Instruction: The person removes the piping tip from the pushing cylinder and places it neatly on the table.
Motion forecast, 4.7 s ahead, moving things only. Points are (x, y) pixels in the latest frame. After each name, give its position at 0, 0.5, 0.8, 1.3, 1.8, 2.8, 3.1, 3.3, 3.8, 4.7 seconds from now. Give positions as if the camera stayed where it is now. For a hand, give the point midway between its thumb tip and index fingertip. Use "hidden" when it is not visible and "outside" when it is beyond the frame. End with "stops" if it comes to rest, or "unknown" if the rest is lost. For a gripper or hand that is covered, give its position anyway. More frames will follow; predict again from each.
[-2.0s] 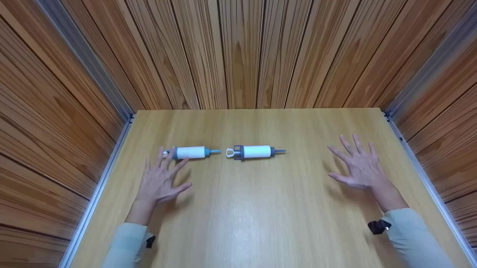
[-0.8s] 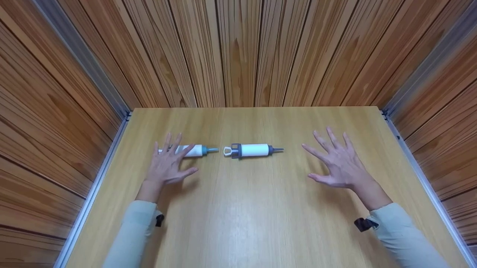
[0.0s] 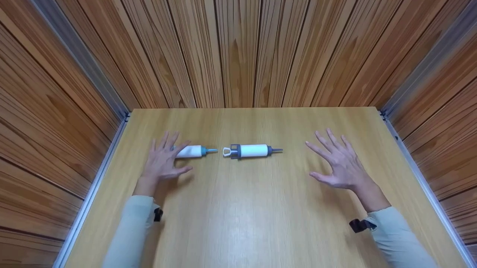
left hand: (194, 155) (191, 156) (190, 157) (188, 156) (184, 153) (183, 152) (183, 153) (183, 153) stops
right hand: (312, 159) (311, 158) (310, 157) (308, 157) (312, 156) (315, 154) (315, 153) (315, 153) (314, 151) (312, 147)

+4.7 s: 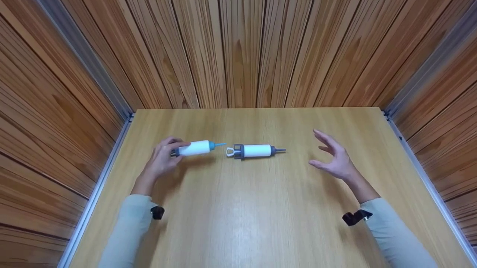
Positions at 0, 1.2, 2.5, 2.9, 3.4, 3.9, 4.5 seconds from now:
white pushing cylinder with blue plunger end: (192, 149) (209, 147) (232, 141) (239, 143) (246, 146) (252, 149) (252, 150)
blue piping tip: (216, 145) (236, 143) (261, 139) (268, 141) (278, 145) (281, 148) (283, 151)
left hand: (190, 151) (209, 149) (232, 144) (238, 146) (245, 148) (251, 150) (250, 153)
right hand: (316, 147) (307, 145) (293, 145) (289, 146) (282, 147) (279, 149) (280, 152)

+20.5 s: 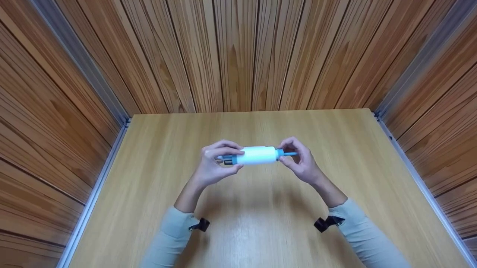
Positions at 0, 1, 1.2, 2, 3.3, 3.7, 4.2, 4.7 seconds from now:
white pushing cylinder with blue plunger end: (251, 156) (246, 156) (243, 155) (230, 150) (212, 158) (207, 164) (205, 168) (205, 169)
left hand: (247, 159) (241, 159) (238, 159) (226, 153) (207, 160) (203, 164) (202, 168) (202, 169)
right hand: (282, 153) (288, 154) (290, 154) (294, 154) stops

